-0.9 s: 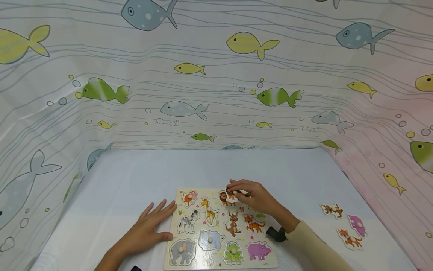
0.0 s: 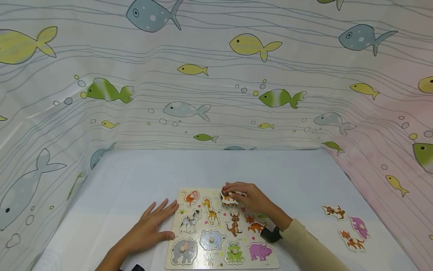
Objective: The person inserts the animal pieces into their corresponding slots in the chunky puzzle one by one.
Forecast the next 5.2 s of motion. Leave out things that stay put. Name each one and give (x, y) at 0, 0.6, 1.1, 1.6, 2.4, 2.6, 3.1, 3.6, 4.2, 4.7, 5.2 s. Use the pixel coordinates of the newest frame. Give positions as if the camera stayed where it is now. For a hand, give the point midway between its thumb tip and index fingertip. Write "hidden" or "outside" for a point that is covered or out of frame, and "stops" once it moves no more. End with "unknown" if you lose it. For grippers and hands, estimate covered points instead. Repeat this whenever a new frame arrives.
right hand: (223, 195) (224, 197) (224, 198) (223, 199) (224, 200) (224, 200) (226, 190) (251, 189) (289, 197) (320, 205) (342, 217)

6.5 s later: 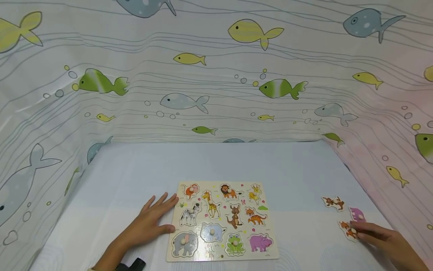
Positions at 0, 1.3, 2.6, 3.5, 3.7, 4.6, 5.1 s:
orange tiger puzzle piece: (350, 231) (350, 230) (330, 216) (292, 210) (287, 211) (261, 213) (256, 215)
right hand: (352, 230) (348, 231) (329, 216) (290, 211) (284, 211) (258, 213) (253, 216)

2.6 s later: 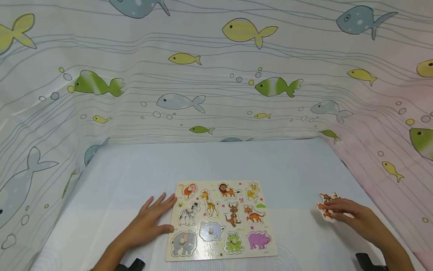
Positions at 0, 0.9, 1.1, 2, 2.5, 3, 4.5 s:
orange tiger puzzle piece: (327, 212) (290, 207) (284, 208) (259, 211) (254, 213) stops
right hand: (326, 213) (288, 208) (281, 208) (256, 211) (251, 214) (249, 216) (249, 219)

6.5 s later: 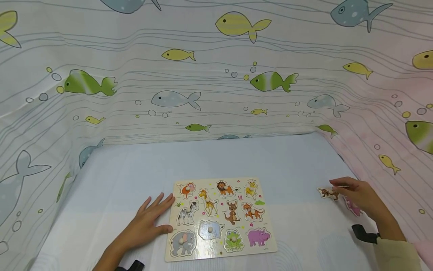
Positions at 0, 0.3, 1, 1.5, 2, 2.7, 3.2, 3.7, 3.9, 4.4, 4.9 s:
brown kangaroo puzzle piece: (329, 193) (329, 193) (328, 193) (330, 194) (330, 194) (330, 191) (316, 188) (289, 196) (276, 201) (258, 202) (245, 205)
right hand: (330, 186) (328, 189) (325, 192) (327, 190) (327, 193) (327, 191) (313, 188) (285, 195) (271, 201) (254, 205) (242, 205)

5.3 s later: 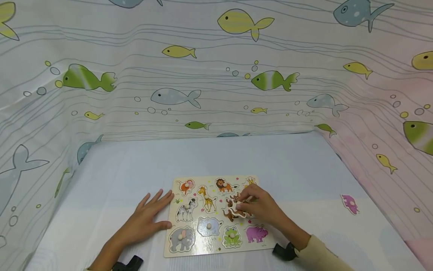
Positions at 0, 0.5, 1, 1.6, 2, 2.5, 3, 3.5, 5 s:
right hand: (234, 206) (229, 204) (226, 206) (226, 210) (226, 211) (227, 212) (226, 212) (238, 193) (362, 191)

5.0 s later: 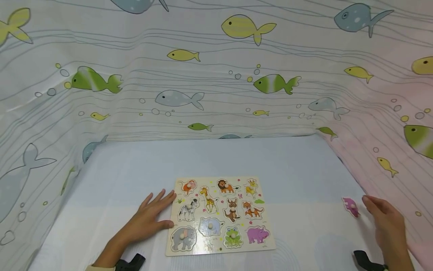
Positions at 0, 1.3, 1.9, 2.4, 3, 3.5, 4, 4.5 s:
purple hippo puzzle piece: (351, 207) (350, 204) (350, 204) (349, 203) (353, 202) (349, 200) (325, 192) (302, 192)
right hand: (363, 194) (350, 202) (350, 204) (352, 204) (356, 201) (352, 198) (326, 191) (301, 193)

